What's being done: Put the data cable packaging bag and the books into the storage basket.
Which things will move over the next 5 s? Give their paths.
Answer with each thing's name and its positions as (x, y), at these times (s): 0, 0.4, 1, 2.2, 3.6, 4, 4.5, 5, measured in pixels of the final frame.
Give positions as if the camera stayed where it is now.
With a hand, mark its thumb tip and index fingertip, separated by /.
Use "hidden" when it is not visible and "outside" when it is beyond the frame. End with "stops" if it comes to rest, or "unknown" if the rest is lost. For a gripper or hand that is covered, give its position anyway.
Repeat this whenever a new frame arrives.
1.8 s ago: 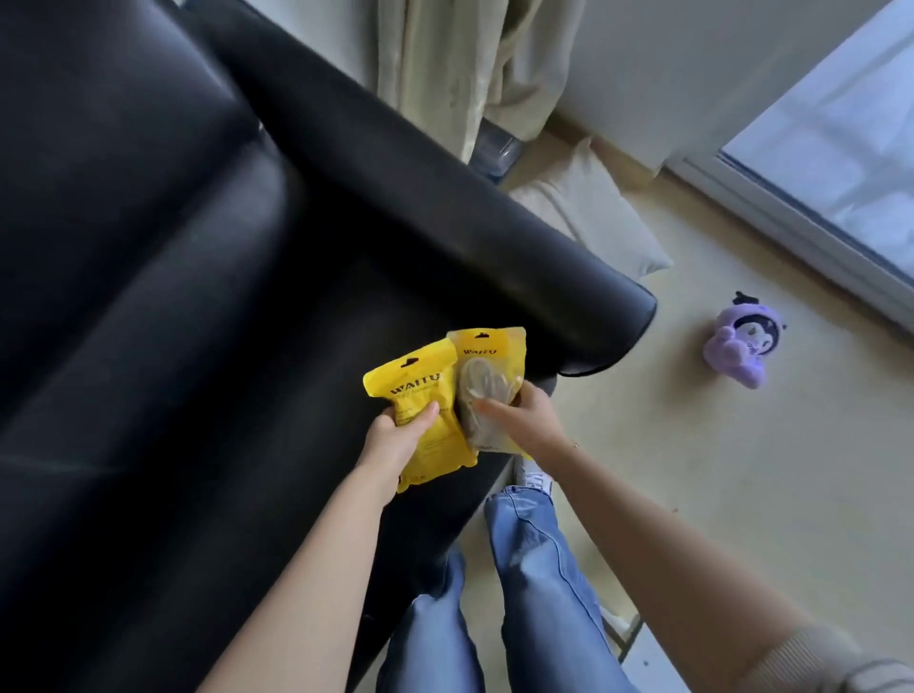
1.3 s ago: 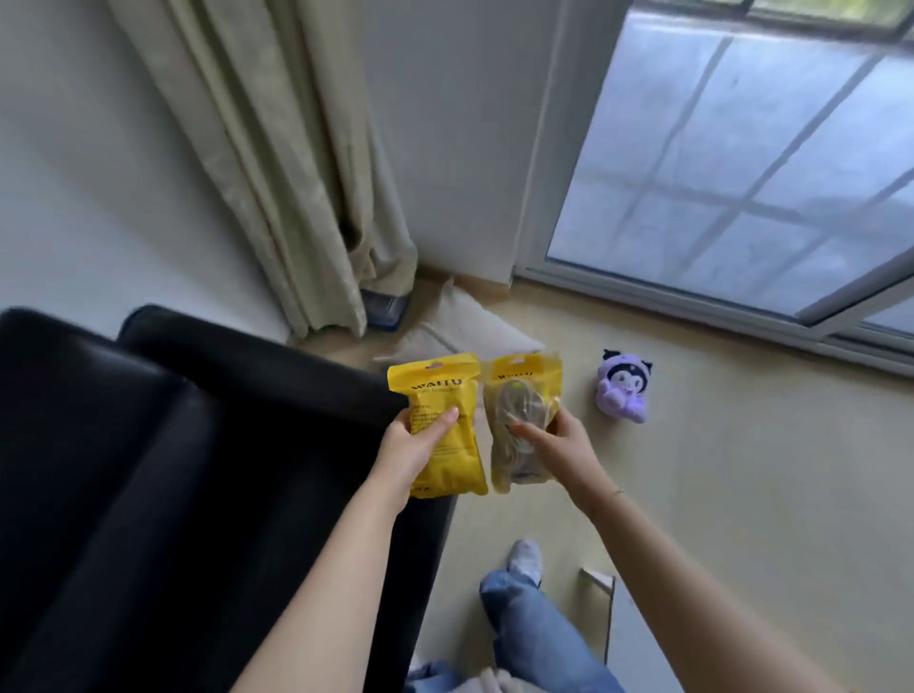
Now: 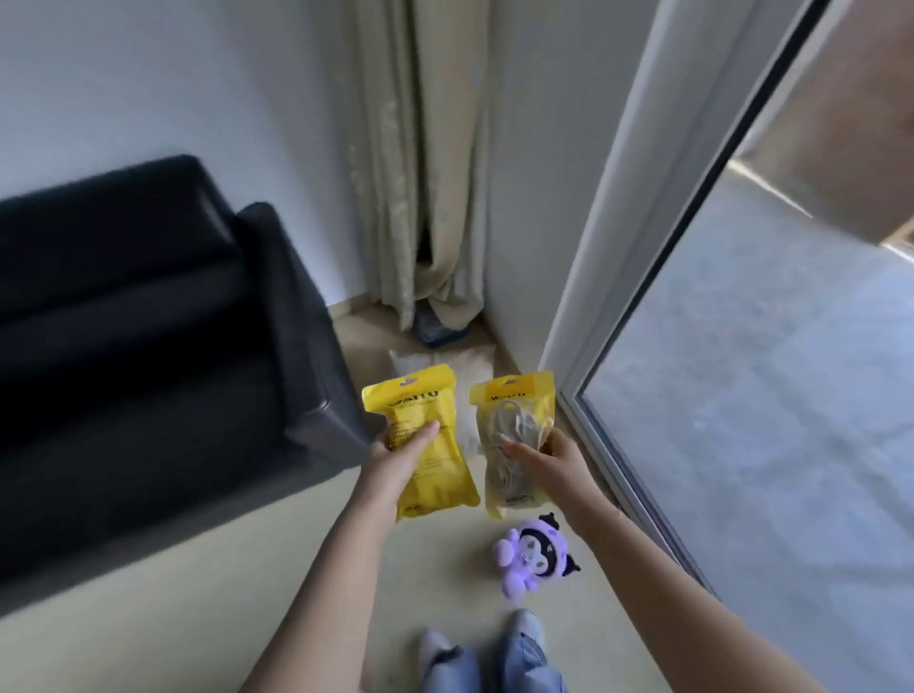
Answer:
yellow cable bag: (424, 440) outside outside outside outside outside outside outside
clear and yellow bag with white cable: (514, 440) (419, 678) outside outside outside outside outside outside
left hand: (442, 421)/(423, 427) outside outside outside outside outside outside outside
right hand: (499, 446)/(511, 435) outside/(412, 674) outside outside outside outside outside outside

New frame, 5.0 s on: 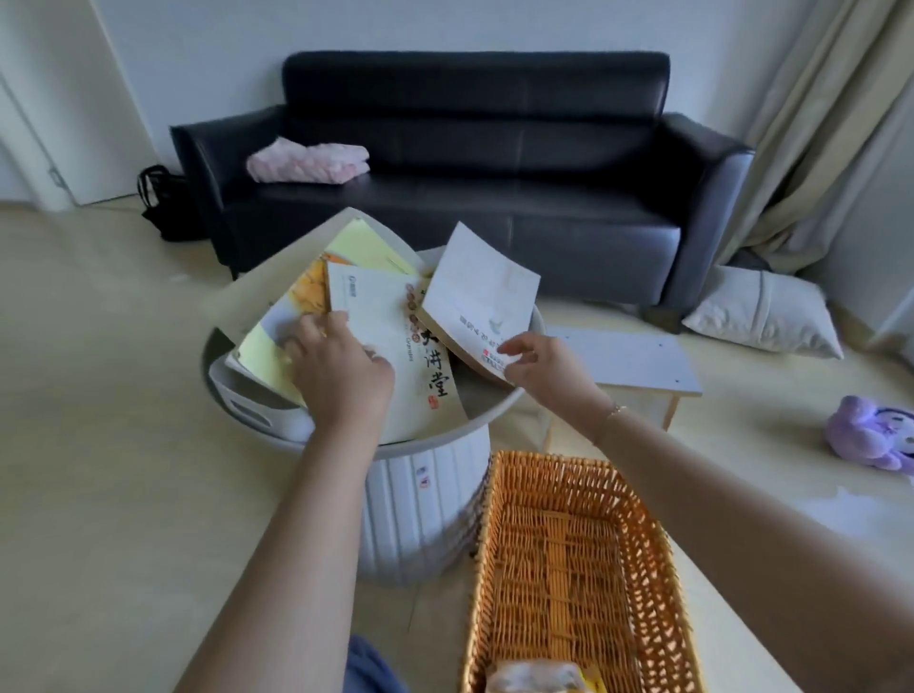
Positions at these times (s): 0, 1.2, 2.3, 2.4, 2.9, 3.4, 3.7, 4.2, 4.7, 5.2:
white paperback book: (480, 300) (464, 333) (580, 537) (570, 553) (537, 561) stops
pale green book with calligraphy: (400, 350) (379, 287) hidden hidden hidden hidden hidden hidden hidden hidden
yellow cookbook: (297, 307) (297, 307) (297, 307) (297, 307) (297, 307) (297, 307) (432, 329) (381, 250) (325, 289) (344, 276)
beige booklet: (271, 279) (271, 279) (271, 279) (271, 279) (271, 279) (271, 279) (271, 279) (271, 279) (318, 234) (269, 314)
left hand: (361, 356)/(339, 314) (447, 301)/(412, 310) (549, 487)/(546, 500) (546, 474)/(549, 484) (549, 427)/(562, 425) (387, 327)/(343, 297) (393, 293)/(365, 272) (329, 221)/(316, 223) (278, 277)/(254, 281) (295, 238)/(287, 241)
right hand: (508, 365)/(498, 346) (503, 397)/(480, 357) (603, 540)/(598, 532) (587, 559)/(584, 554) (557, 538)/(583, 528) (520, 349)/(507, 336) (479, 356)/(486, 342) (407, 282)/(399, 270) (342, 315)/(372, 313) (404, 290)/(400, 297)

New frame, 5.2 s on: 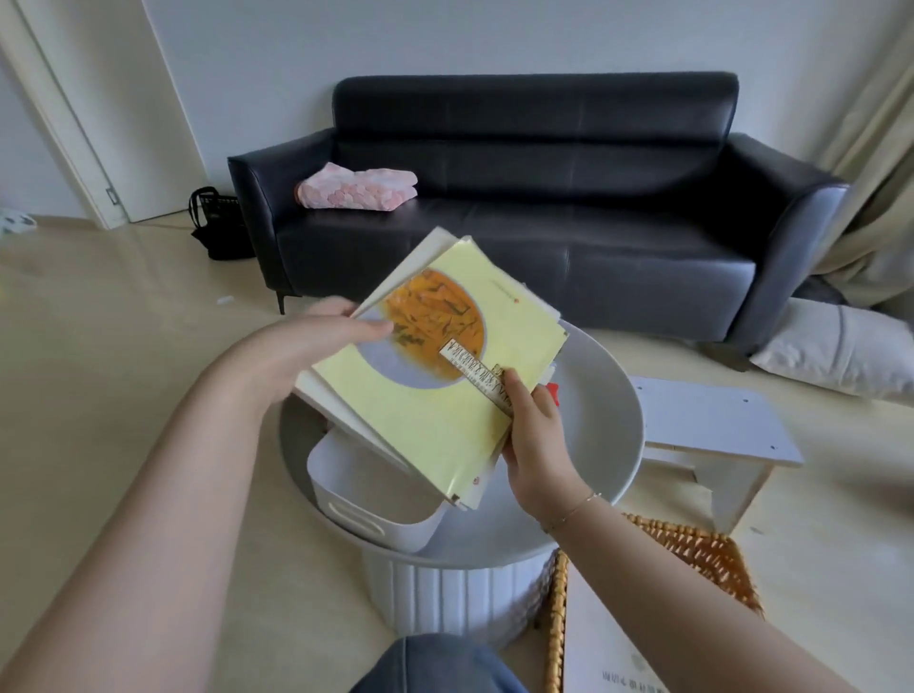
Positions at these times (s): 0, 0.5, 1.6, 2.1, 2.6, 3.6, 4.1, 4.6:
yellow cookbook: (443, 364) (684, 428) (608, 651) outside stops
beige booklet: (364, 407) (649, 498) outside outside stops
black Three-Body novel: (517, 318) (517, 318) (517, 318) (517, 318) (517, 318) (491, 337) (484, 360) (469, 382)
thick orange-covered book: hidden (414, 358) (414, 358) (414, 358) (414, 358) (417, 359) (427, 407) (497, 470)
left hand: (394, 324)/(379, 321) (681, 414)/(652, 396) (594, 647)/(579, 612) (667, 504)/(675, 483) (478, 307)/(484, 311) (400, 342)/(367, 331) (399, 350)/(390, 345) (435, 355)/(432, 364)
right hand: (503, 375)/(494, 378) (791, 454)/(753, 458) (659, 629)/(677, 636) (709, 546)/(705, 530) (608, 363)/(602, 364) (533, 353)/(521, 353) (544, 368)/(531, 371) (548, 383)/(517, 374)

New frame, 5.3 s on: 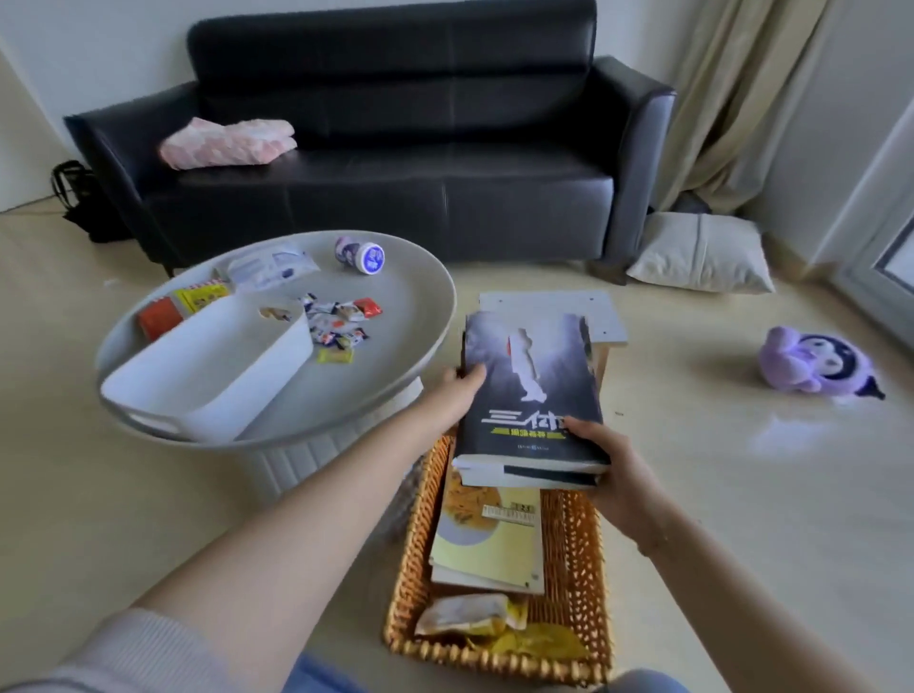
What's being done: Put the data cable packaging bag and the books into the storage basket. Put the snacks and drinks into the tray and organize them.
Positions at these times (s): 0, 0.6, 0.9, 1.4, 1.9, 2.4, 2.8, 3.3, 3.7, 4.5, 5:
black Three-Body novel: (528, 393) (489, 479) (485, 477) (476, 483) stops
thick orange-covered book: (521, 479) (478, 543) (475, 540) hidden hidden hidden hidden hidden hidden hidden hidden
white plastic tray: (211, 364) (211, 364) (211, 364) (211, 364) (211, 364) (245, 372) (233, 363) (245, 374) stops
instant noodle packet: (181, 306) (181, 306) (181, 306) (181, 306) (181, 306) (181, 306) (181, 306) (181, 306) (194, 307) (134, 217) (235, 351)
left hand: (488, 356)/(473, 370) (440, 472)/(444, 482) (435, 459)/(442, 469) (431, 413)/(445, 413) (268, 380)/(288, 375) (209, 328)/(207, 304) (220, 306)/(260, 299) (268, 307)/(283, 293) (231, 334)/(225, 294) (84, 170)/(125, 194) (200, 319)/(195, 297)
right hand: (561, 426)/(543, 422) (498, 507)/(518, 500) (489, 495)/(525, 498) (513, 419)/(503, 414) (375, 350)/(356, 347) (372, 335)/(366, 337) (375, 326)/(366, 327) (356, 312)/(338, 304) (332, 305)/(311, 296) (286, 265)/(265, 257) (275, 322)/(275, 322)

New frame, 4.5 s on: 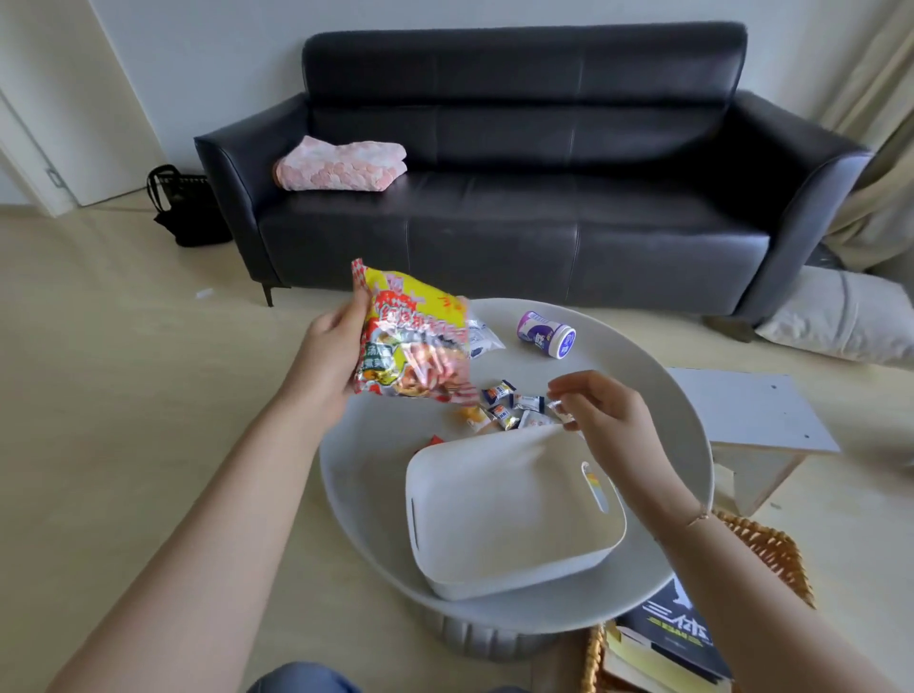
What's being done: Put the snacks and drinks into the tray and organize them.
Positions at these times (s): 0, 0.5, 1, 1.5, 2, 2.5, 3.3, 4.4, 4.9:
instant noodle packet: (414, 337) (519, 506) (494, 518) (482, 526) (501, 535) stops
blueberry cake packet: (483, 337) (483, 337) (483, 337) (483, 337) (483, 337) (483, 337) (483, 337) (461, 340) (499, 410)
yellow wrapped candy: hidden hidden hidden hidden hidden (593, 442) (570, 497) hidden hidden
orange wrapped snack: (474, 417) (474, 417) (474, 417) (474, 417) (474, 417) (479, 422) (552, 442) (565, 510) (565, 510)
left hand: (372, 285)/(398, 306) (461, 448)/(439, 411) (451, 464)/(445, 421) (443, 471)/(461, 447) (443, 438)/(443, 430) (484, 435)/(488, 400) (579, 435)/(568, 432) (452, 357)/(438, 329) (488, 372)/(483, 393)
right hand: (569, 398)/(548, 388) (552, 463)/(552, 463) (549, 495)/(556, 493) (529, 498)/(538, 507) (597, 481)/(584, 434) (577, 450)/(573, 442) (629, 459)/(609, 429) (548, 377)/(541, 361) (536, 380)/(546, 379)

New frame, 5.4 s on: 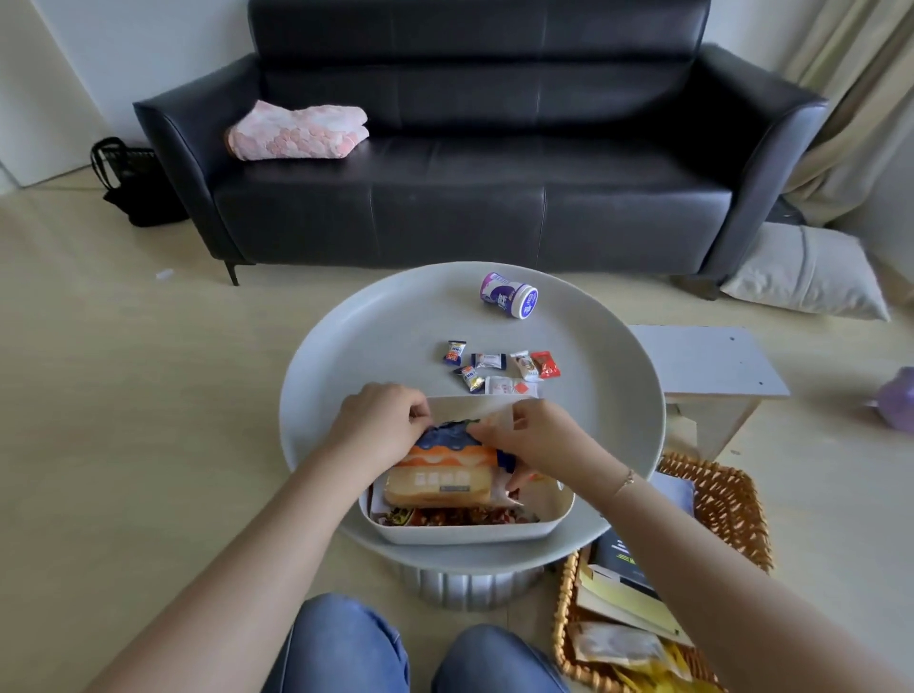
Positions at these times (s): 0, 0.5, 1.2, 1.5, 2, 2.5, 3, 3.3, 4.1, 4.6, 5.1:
white sachet with orange mark: (511, 387) (511, 387) (511, 387) (511, 387) (511, 387) (507, 388) (566, 360) (550, 411) (529, 444) stops
white and navy wrapped candy: (488, 361) (488, 361) (488, 361) (489, 360) (489, 357) (488, 359) (500, 396) (501, 364) (610, 432) (552, 422) (537, 464)
dark blue wrapped candy: (454, 351) (458, 348) (464, 343) (494, 350) hidden hidden hidden hidden hidden hidden hidden
blue and yellow wrapped candy: (470, 377) (470, 377) (470, 377) (470, 377) (470, 377) (470, 377) (476, 378) (479, 378) (545, 456) stops
left hand: (427, 415)/(427, 423) (484, 367)/(485, 332) (482, 347)/(473, 343) (532, 355)/(524, 356) (477, 359)/(483, 342) (494, 364)/(481, 354) (490, 398)/(501, 396) (505, 376)/(508, 367) (525, 373)/(524, 372) (497, 328)/(502, 323) (498, 310)/(516, 282)
right hand: (471, 427)/(502, 445) (528, 359)/(538, 340) (534, 387)/(535, 381) (576, 361)/(556, 365) (549, 370)/(545, 362) (513, 390)/(523, 376) (575, 359)/(581, 335) (557, 403)/(558, 383) (605, 431)/(598, 414) (548, 430)/(550, 415) (559, 361)/(571, 375)

